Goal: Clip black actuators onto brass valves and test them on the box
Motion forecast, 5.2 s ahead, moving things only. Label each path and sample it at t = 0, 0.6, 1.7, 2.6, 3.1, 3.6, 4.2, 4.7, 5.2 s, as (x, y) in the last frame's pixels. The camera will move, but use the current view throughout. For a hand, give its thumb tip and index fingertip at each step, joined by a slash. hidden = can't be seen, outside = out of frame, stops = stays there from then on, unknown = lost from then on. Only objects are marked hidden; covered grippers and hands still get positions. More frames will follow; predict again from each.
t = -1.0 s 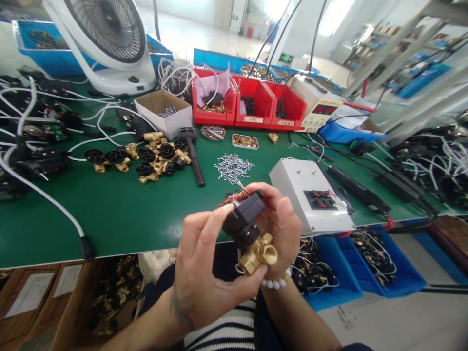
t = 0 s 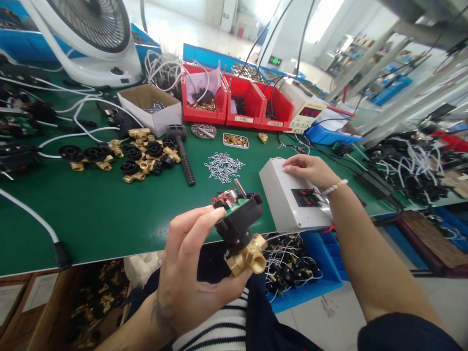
black actuator with brass valve: (242, 232) (208, 208) (208, 209) (208, 216) (211, 212) stops
blue-handled pliers: (238, 203) (238, 203) (238, 203) (239, 201) (239, 200) (261, 174) (347, 161) (237, 210) (265, 184)
silver wire clip: hidden hidden (215, 199) (212, 207) (211, 210) (212, 209) (213, 210) (214, 213) (214, 215)
left hand: (240, 258)/(221, 207) (212, 224)/(196, 195) (213, 225)/(198, 193) (218, 229)/(204, 195) (216, 227)/(204, 194) (214, 228)/(203, 194) (215, 229)/(205, 194) (215, 229)/(206, 194) (216, 230)/(209, 195)
right hand: (286, 170)/(281, 169) (239, 172)/(232, 170) (217, 191)/(219, 195) (210, 205)/(209, 212) (235, 200)/(236, 173) (269, 183)/(256, 196) (283, 178)/(286, 169) (253, 203)/(246, 196) (259, 187)/(255, 184)

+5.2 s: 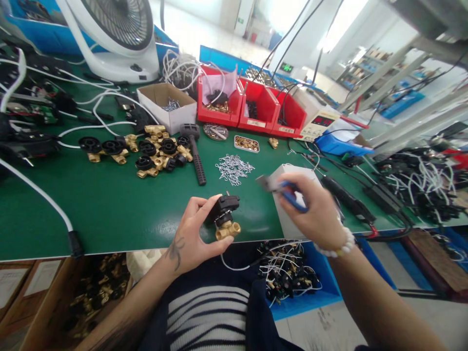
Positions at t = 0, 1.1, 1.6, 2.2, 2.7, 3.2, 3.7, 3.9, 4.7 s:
blue-handled pliers: (282, 189) (253, 213) (264, 205) (217, 215) (279, 204) (406, 184) (249, 217) (369, 182) (342, 197)
left hand: (226, 232)/(221, 196) (226, 233)/(222, 197) (227, 235)/(223, 198) (232, 235)/(231, 204) (227, 233)/(224, 195) stops
right hand: (274, 192)/(270, 188) (265, 204)/(255, 202) (246, 210)/(246, 202) (229, 214)/(225, 209) (276, 205)/(271, 201) (318, 187)/(324, 180) (268, 210)/(262, 207) (293, 194)/(294, 188) (295, 197)/(295, 194)

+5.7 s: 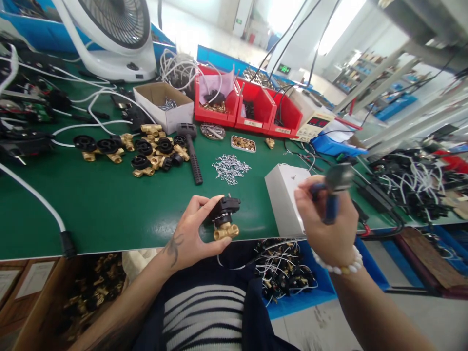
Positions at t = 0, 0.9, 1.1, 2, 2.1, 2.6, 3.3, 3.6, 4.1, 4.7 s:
blue-handled pliers: (331, 190) (245, 222) (320, 203) (247, 219) (274, 209) (249, 229) (253, 220) (308, 214) (250, 218) (328, 211)
left hand: (224, 234)/(223, 197) (225, 235)/(224, 198) (225, 235)/(224, 197) (227, 235)/(225, 198) (228, 233)/(223, 198) (234, 233)/(221, 220) stops
right hand: (292, 194)/(292, 189) (273, 212)/(262, 213) (289, 199)/(287, 195) (266, 212)/(255, 212) (256, 215)/(249, 204) (236, 238)/(226, 217) (271, 212)/(261, 213) (286, 207)/(280, 203) (271, 213)/(261, 215) (295, 203)/(294, 197)

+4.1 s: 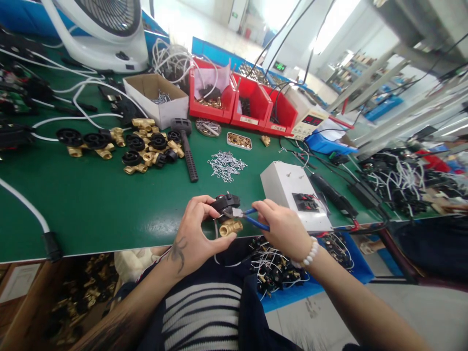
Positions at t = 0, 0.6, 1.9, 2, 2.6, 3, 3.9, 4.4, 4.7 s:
blue-handled pliers: (247, 215) (324, 209) (246, 216) (258, 212) (244, 215) (247, 215) (266, 204) (241, 201) (237, 200)
left hand: (229, 230)/(216, 218) (228, 231)/(217, 220) (227, 230)/(214, 219) (227, 230)/(213, 219) (228, 229)/(214, 220) (228, 229)/(214, 220) (228, 230)/(215, 220) (219, 220)/(220, 220) (219, 218)/(220, 221)
right hand: (268, 211)/(257, 213) (292, 201)/(292, 195) (264, 209)/(255, 212) (267, 205)/(257, 205) (269, 207)/(258, 206) (270, 209)/(258, 208) (249, 208)/(241, 193) (230, 215)/(227, 198) (229, 213)/(227, 197)

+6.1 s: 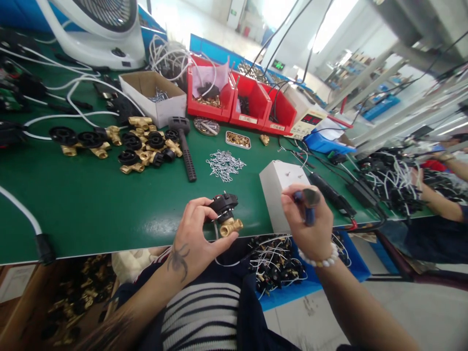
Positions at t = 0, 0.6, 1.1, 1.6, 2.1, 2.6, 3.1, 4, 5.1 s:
blue-handled pliers: (307, 203) (254, 212) (301, 200) (245, 219) (271, 207) (251, 214) (252, 215) (250, 226) (247, 221)
right hand: (280, 200)/(277, 196) (266, 206)/(257, 206) (280, 197)/(276, 194) (267, 214)/(257, 213) (274, 203)/(265, 201) (270, 210)/(260, 208) (271, 207)/(261, 207) (238, 237)/(225, 218) (268, 215)/(256, 211)

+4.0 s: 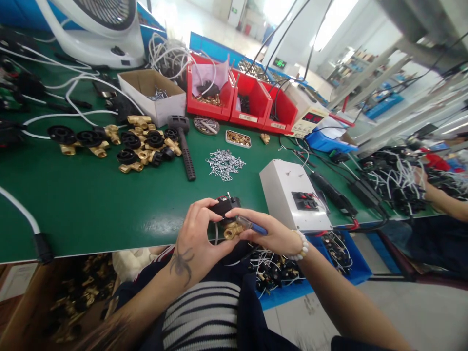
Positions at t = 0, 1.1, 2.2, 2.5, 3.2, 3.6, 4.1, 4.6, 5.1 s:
black actuator with brass valve: (228, 216) (228, 216) (270, 216) (266, 218) (247, 217) (251, 221) (249, 222) (251, 226) (249, 228)
blue-handled pliers: (250, 225) (248, 220) hidden hidden (272, 209) (272, 209) hidden hidden hidden
silver wire clip: hidden hidden (273, 227) (267, 227) (249, 227) (254, 233) hidden hidden hidden
left hand: (233, 230)/(220, 222) (229, 233)/(217, 223) (255, 226)/(266, 227) (249, 228)/(261, 227) (233, 196)/(239, 198) (250, 207)/(238, 198) (276, 237)/(237, 198) (275, 246)/(241, 201) (274, 255)/(241, 201)
right hand: (238, 237)/(226, 217) (269, 214)/(257, 211) (285, 227)/(276, 188) (277, 223)/(275, 195) (286, 165)/(288, 172) (289, 159)/(288, 174) (287, 169)/(286, 170) stops

